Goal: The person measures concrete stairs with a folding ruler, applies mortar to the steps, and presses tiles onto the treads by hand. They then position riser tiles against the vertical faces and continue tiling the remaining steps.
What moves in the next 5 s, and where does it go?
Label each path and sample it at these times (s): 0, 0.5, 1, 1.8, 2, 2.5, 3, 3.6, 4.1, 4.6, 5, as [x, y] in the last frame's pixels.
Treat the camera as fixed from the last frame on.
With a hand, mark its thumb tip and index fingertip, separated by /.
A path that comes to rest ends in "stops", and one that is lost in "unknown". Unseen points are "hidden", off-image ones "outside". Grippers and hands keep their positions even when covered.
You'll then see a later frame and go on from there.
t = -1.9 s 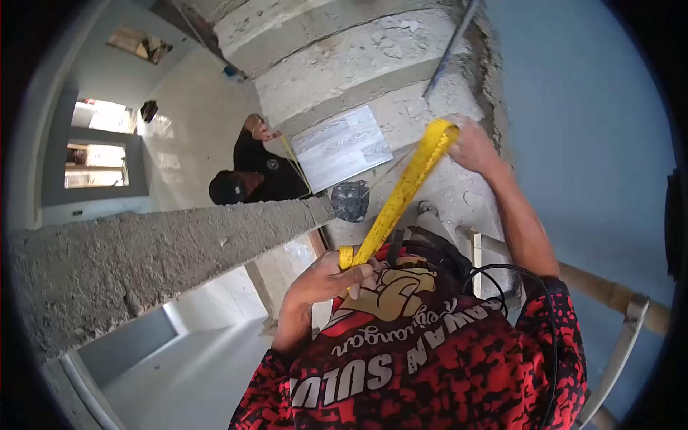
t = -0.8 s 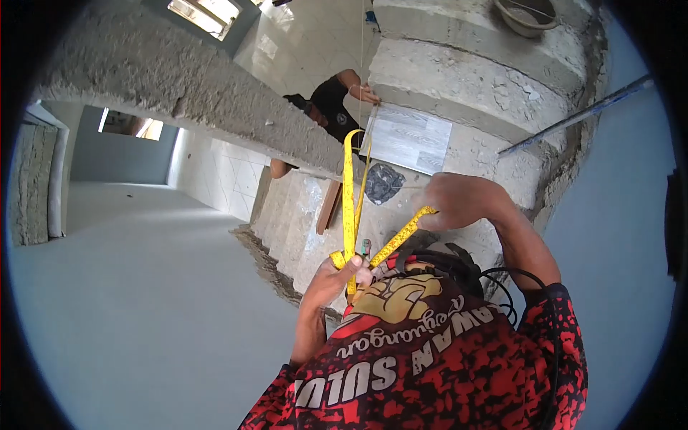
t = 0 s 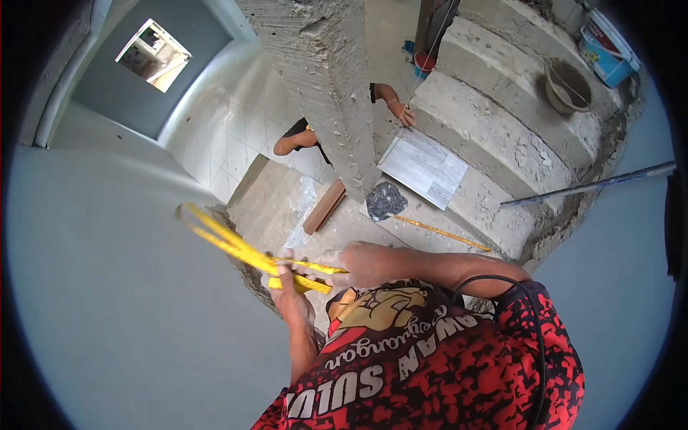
yellow measuring tape: [260, 261] [239, 278] [218, 286] [211, 318] [224, 314] [295, 287] [271, 284] [280, 280] [249, 292] [245, 296] [236, 284]
left hand: [280, 267]/[279, 253] [250, 264]/[227, 259] [191, 282]/[186, 259] [212, 346]/[226, 335] [225, 345]/[240, 335] [276, 328]/[293, 327] [263, 316]/[275, 312] [295, 303]/[298, 302] [278, 293]/[275, 282] [260, 286]/[245, 277] [247, 284]/[246, 267]
right hand: [338, 279]/[336, 269] [333, 275]/[318, 255] [411, 267]/[413, 261] [436, 254]/[441, 249] [442, 234]/[442, 224] [460, 262]/[461, 254] [445, 270]/[452, 276] [367, 240]/[370, 244] [323, 278]/[300, 267] [319, 286]/[309, 276] [329, 282]/[324, 266]

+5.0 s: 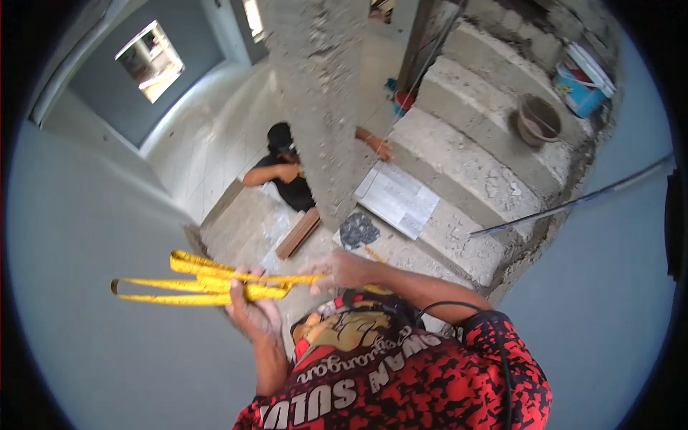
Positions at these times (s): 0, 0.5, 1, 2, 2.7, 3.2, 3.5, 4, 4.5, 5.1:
yellow measuring tape: [220, 283] [170, 275] [145, 258] [176, 244] [296, 286] [293, 302] [293, 302] [299, 293] [353, 299] [364, 303]
left hand: [232, 282]/[231, 267] [172, 275]/[176, 262] [151, 261]/[153, 245] [179, 254]/[190, 241] [301, 311]/[303, 306] [294, 326]/[299, 322] [293, 330]/[298, 325] [298, 321]/[306, 297] [345, 325]/[363, 309] [361, 319]/[377, 300]
right hand: [311, 286]/[306, 274] [402, 293]/[405, 287] [432, 273]/[435, 272] [426, 280]/[430, 277] [392, 235]/[394, 223] [471, 179]/[474, 166] [516, 185]/[529, 171] [541, 193]/[550, 170] [556, 146]/[553, 132] [551, 88]/[518, 45]

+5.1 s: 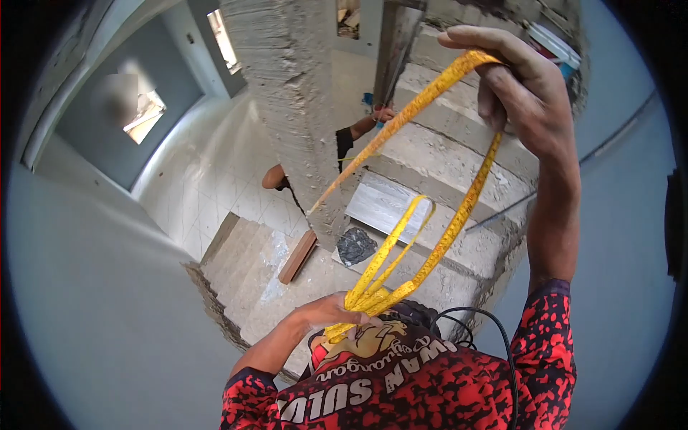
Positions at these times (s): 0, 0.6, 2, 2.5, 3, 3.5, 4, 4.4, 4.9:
yellow measuring tape: [368, 296] [331, 267] [293, 235] [302, 250] [305, 251] [287, 259] [300, 262] [277, 255] [268, 235]
left hand: [369, 319]/[381, 301] [357, 267]/[363, 258] [330, 273]/[335, 262] [309, 251]/[320, 240] [315, 255]/[322, 242] [296, 262]/[300, 250] [303, 266]/[310, 260] [280, 286]/[281, 276] [299, 302]/[308, 301]
right hand: [497, 65]/[461, 37] [295, 217]/[228, 203] [287, 309]/[273, 307] [339, 342]/[323, 342] [321, 257]/[324, 248] [306, 281]/[306, 253] [309, 283]/[312, 269] [287, 277]/[287, 261] [268, 252]/[271, 239]

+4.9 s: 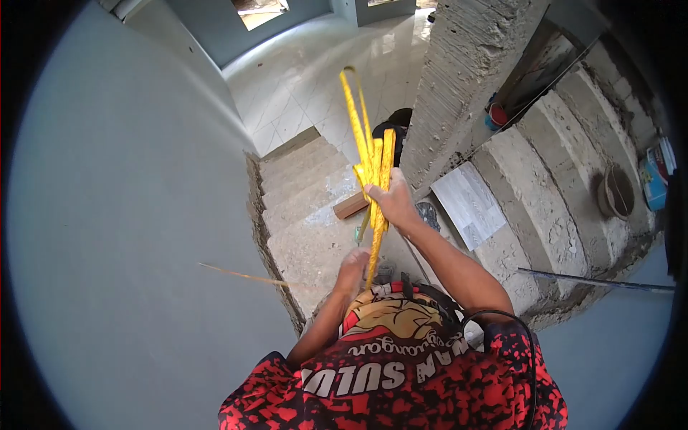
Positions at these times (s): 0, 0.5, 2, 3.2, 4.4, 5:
yellow measuring tape: [374, 172] [384, 145] [424, 156] [383, 178] [429, 222] [407, 216]
left hand: [363, 249]/[371, 253] [365, 246]/[381, 249] [376, 243]/[376, 241] [392, 239]/[399, 242] [338, 149]/[336, 141] [396, 206]/[402, 186]
right hand: [367, 188]/[374, 177] [376, 175]/[387, 155] [423, 181]/[432, 161] [397, 211]/[402, 186] [457, 259]/[458, 252] [408, 201]/[399, 208]

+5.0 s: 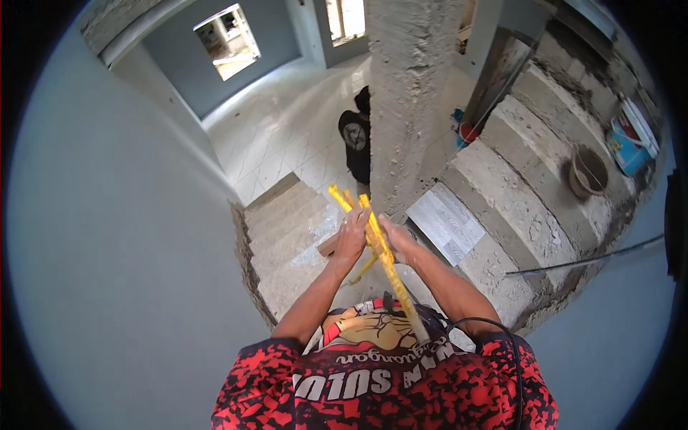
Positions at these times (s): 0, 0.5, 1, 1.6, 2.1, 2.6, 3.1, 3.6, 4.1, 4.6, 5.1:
yellow measuring tape: [376, 236] [370, 220] [377, 270] [391, 281] [387, 264] [373, 269] [387, 233] [337, 158] [275, 241] [292, 241] [290, 272]
left hand: [365, 229]/[367, 210] [351, 219]/[348, 209] [328, 229]/[353, 237] [348, 244]/[365, 252] [350, 230]/[345, 235] [343, 241]/[325, 235] [260, 246]/[268, 238] [371, 254]/[353, 220] [303, 232]/[298, 225] [321, 228]/[316, 228] [321, 245]/[317, 242]
right hand: [375, 223]/[368, 231] [395, 246]/[390, 226] [423, 298]/[414, 277] [420, 303]/[418, 294] [414, 291]/[411, 284] [401, 288]/[402, 284] [398, 252]/[402, 250] [345, 187]/[352, 194] [320, 259]/[317, 245] [356, 251]/[337, 242] [365, 263]/[343, 254]

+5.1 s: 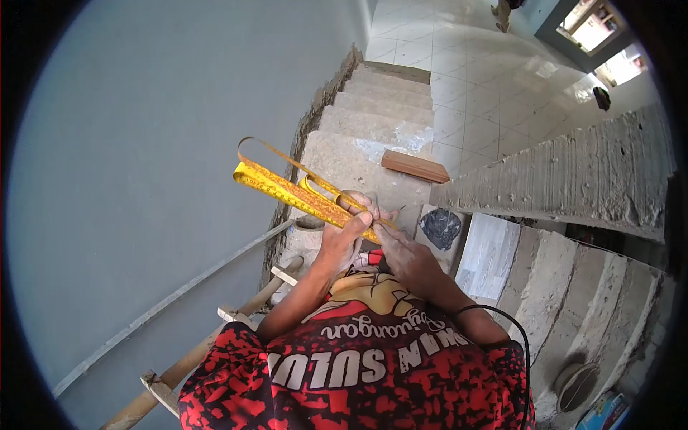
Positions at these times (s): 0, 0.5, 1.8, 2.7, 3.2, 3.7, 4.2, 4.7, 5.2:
yellow measuring tape: [317, 201] [274, 99] [296, 9] outside outside [334, 50] [325, 55] [326, 71] [326, 75]
left hand: [366, 215]/[368, 203] [293, 94]/[297, 89] [303, 26]/[301, 30] outside outside [328, 51]/[338, 60] [311, 54]/[310, 66] [301, 57]/[322, 67] [299, 43]/[313, 47]
right hand: [389, 255]/[381, 230] [361, 152]/[370, 123] outside [323, 86]/[329, 87] [355, 97]/[359, 96] [368, 75]/[371, 67] [373, 77]/[376, 70] [373, 98]/[385, 101] [348, 182]/[346, 180]

